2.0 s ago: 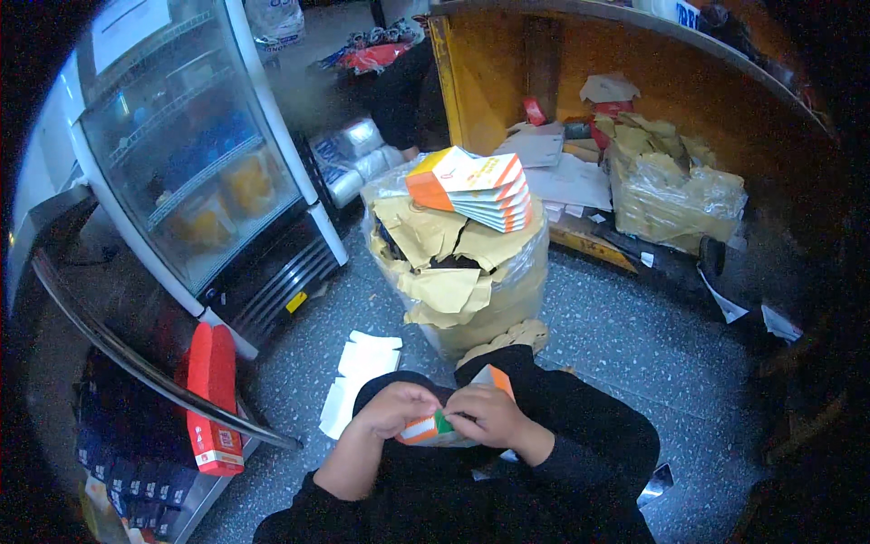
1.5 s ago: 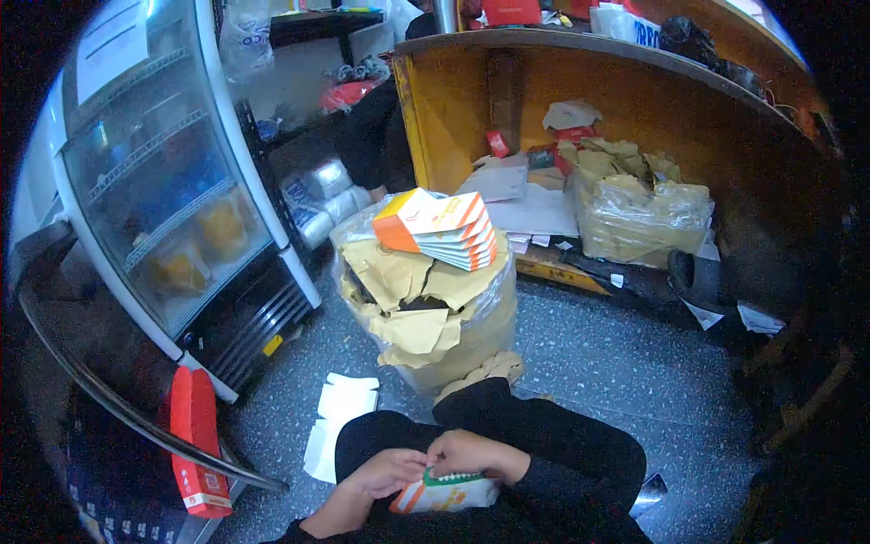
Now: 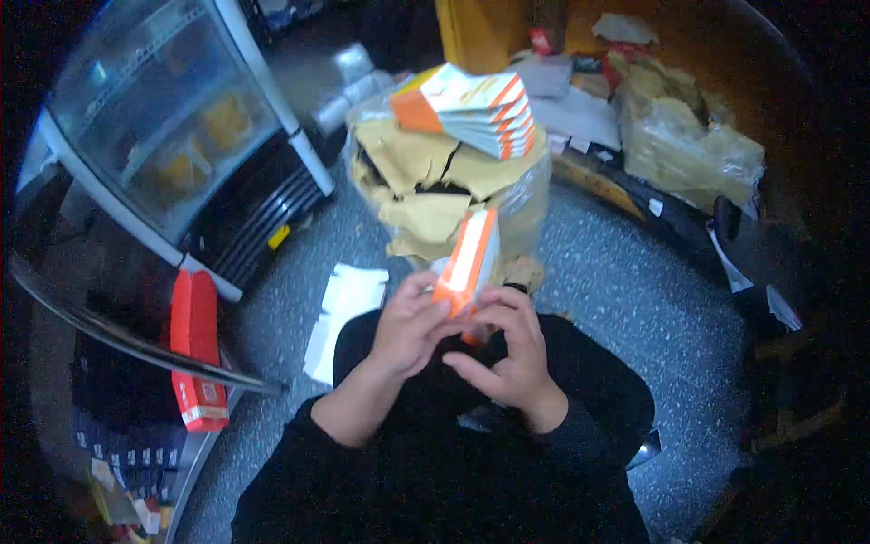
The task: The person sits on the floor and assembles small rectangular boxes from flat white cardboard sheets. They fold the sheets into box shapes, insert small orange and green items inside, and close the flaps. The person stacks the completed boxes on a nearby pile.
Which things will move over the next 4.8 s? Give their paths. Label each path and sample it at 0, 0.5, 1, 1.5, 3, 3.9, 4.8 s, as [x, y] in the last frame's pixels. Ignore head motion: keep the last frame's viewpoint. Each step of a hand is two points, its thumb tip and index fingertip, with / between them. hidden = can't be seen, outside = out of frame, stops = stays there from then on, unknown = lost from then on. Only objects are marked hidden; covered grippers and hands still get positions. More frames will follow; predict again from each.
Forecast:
orange and white printed carton: [466, 269] [446, 314] [449, 327] [427, 341] [408, 189] [474, 109] [455, 91]
left hand: [443, 301]/[444, 280] [469, 320]/[467, 313] [466, 324]/[466, 315] [413, 332]/[403, 313] [378, 249]/[375, 198] [461, 108]/[455, 81] [360, 325]/[348, 314]
right hand: [455, 355]/[479, 318] [496, 324]/[495, 313] [478, 321]/[479, 312] [446, 329]/[451, 312] [470, 197]/[493, 162] [518, 120]/[540, 109] [521, 298]/[539, 278]

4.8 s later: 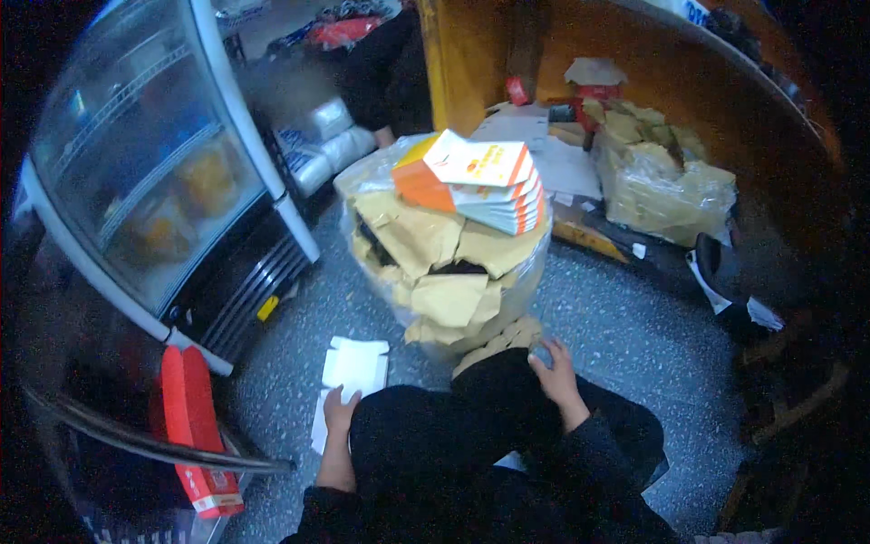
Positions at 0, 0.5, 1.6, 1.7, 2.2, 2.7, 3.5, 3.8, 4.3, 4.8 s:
orange and white printed carton: [349, 385] [349, 385] [331, 398] [318, 397] [315, 416] [302, 400] [272, 373] [367, 342] [384, 337] [426, 422]
pile of flat white carton blanks: [349, 388] [349, 388] [345, 394] [338, 393] [328, 418] [329, 399] [335, 438] stops
left hand: [360, 396]/[344, 385] [364, 412]/[354, 395] [322, 415]/[315, 414] [319, 419]/[313, 415] [328, 440]/[314, 429] [318, 427]/[313, 422] [295, 402]/[270, 381] [445, 423]/[412, 371] [455, 403]/[440, 374] [486, 408]/[480, 383]
right hand: [528, 359]/[541, 337] [507, 376]/[527, 364] [506, 379]/[527, 370] [504, 379]/[525, 370] [503, 380]/[523, 369] [503, 379]/[522, 370] [477, 393]/[492, 354] [449, 439]/[450, 381] [500, 415]/[504, 398] [543, 417]/[555, 405]

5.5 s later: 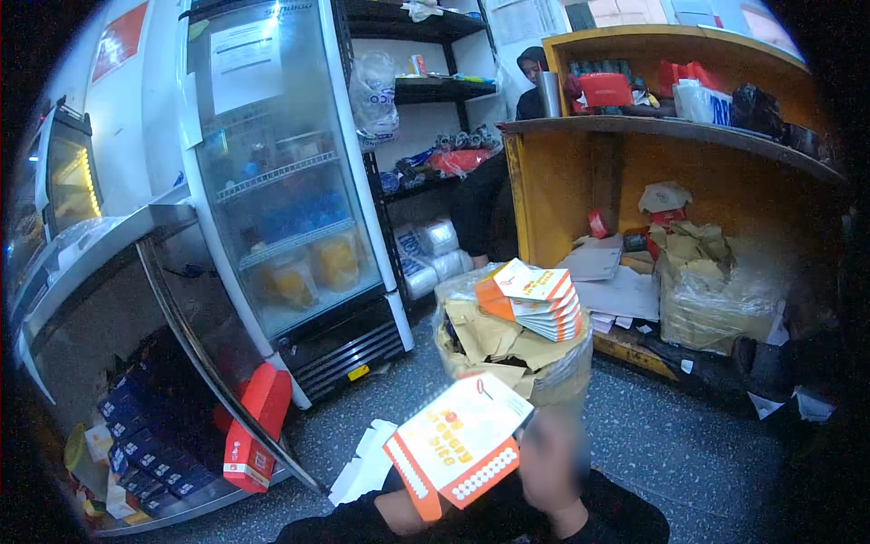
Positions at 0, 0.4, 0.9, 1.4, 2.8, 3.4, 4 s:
orange and white printed carton: [455, 439] [490, 460] [486, 452] [475, 459] [483, 447] [482, 447] [471, 472]
left hand: [485, 466]/[492, 454] [515, 441]/[522, 432] [522, 445]/[527, 436] [520, 476]/[521, 456] [507, 454]/[510, 448] [507, 458]/[510, 447] [476, 439]/[485, 439]
right hand: [517, 457]/[521, 434] [528, 440]/[542, 406] [518, 458]/[519, 428] [516, 453]/[522, 449] [521, 449]/[528, 432] [517, 448]/[523, 434] [490, 469]/[492, 453]

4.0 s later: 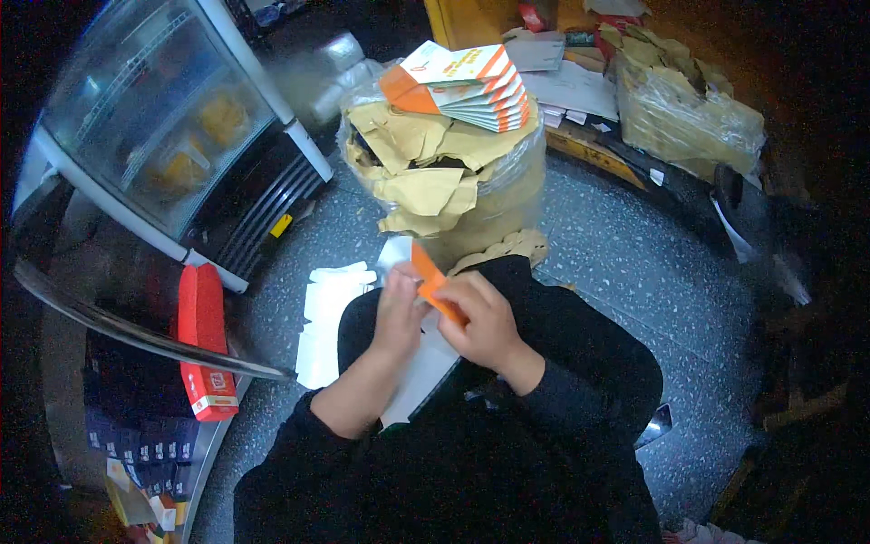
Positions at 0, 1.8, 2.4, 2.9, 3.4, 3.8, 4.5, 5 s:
orange and white printed carton: [419, 326] [446, 324] [474, 303] [474, 282] [490, 278] [480, 282] [430, 305] [431, 310]
left hand: [415, 279]/[427, 275] [399, 343]/[400, 329] [441, 306]/[445, 304] [447, 317]/[464, 304] [477, 359]/[469, 353] [491, 369]/[478, 352] [460, 316]/[451, 307] [464, 320]/[459, 313]
right hand: [442, 318]/[439, 295] [483, 271]/[461, 274] [484, 317]/[484, 307] [488, 320]/[489, 308] [496, 325]/[507, 266] [527, 250]/[530, 242] [487, 316]/[496, 309] [486, 315]/[488, 311]

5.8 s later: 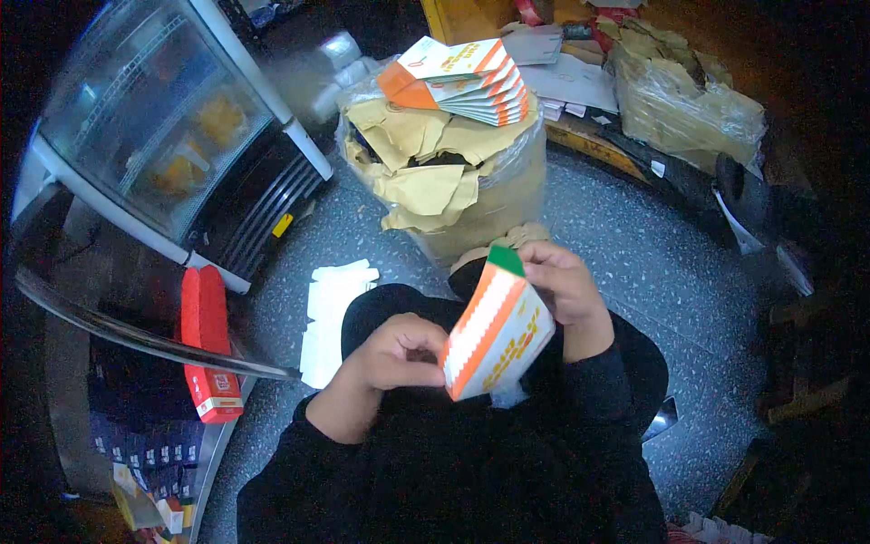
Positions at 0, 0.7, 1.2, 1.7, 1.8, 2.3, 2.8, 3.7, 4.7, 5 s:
orange and white printed carton: [495, 326] [473, 314] [477, 296] [467, 342] [462, 340] [447, 296] [452, 307] [402, 166] [474, 77] [476, 83]
stack of nested printed cartons: [455, 83] [455, 83] [455, 83] [455, 83] [455, 83] [455, 83] [455, 83] [455, 83] [472, 97] [479, 102]
left hand: [436, 383]/[452, 359] [451, 295]/[462, 287] [453, 315]/[458, 312] [453, 328]/[459, 325] [445, 323]/[449, 313] [425, 297]/[419, 281] [437, 344]/[445, 324] [357, 222]/[346, 174] [450, 67]/[453, 37] [458, 78]/[466, 50]
right hand: [522, 269]/[509, 265] [494, 296]/[496, 284] [485, 318]/[487, 303] [471, 330]/[468, 324] [474, 322]/[472, 320] [480, 290]/[491, 248] [476, 309]/[469, 281] [429, 176]/[451, 134] [511, 80]/[527, 77] [511, 64]/[527, 72]

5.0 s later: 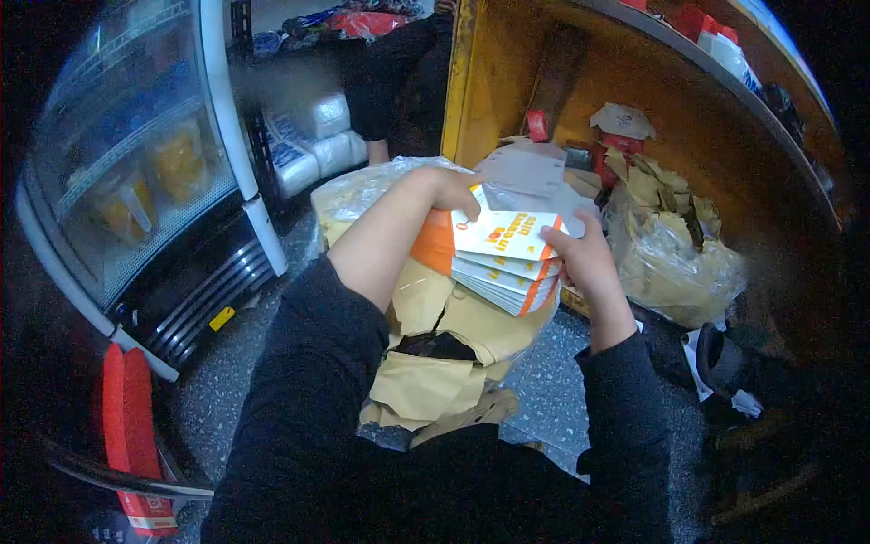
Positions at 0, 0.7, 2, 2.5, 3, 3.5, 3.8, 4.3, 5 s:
orange and white printed carton: [487, 231] [474, 258] [660, 281] [574, 396] [579, 405] [573, 397] stops
stack of nested printed cartons: [487, 258] [471, 270] [655, 284] [571, 398] stops
left hand: [470, 223]/[483, 180] [474, 249]/[480, 200] [302, 397]/[279, 376] [289, 466]/[265, 444] [277, 465]/[271, 458] [269, 465]/[263, 464] [272, 473]/[265, 475] stops
right hand: [545, 230]/[553, 237] [527, 254]/[533, 245] [662, 346]/[662, 337] [587, 414]/[585, 414] [593, 419]/[586, 419] [575, 409]/[578, 389] [559, 426]/[567, 402] [557, 427]/[573, 405] [560, 421]/[580, 387]

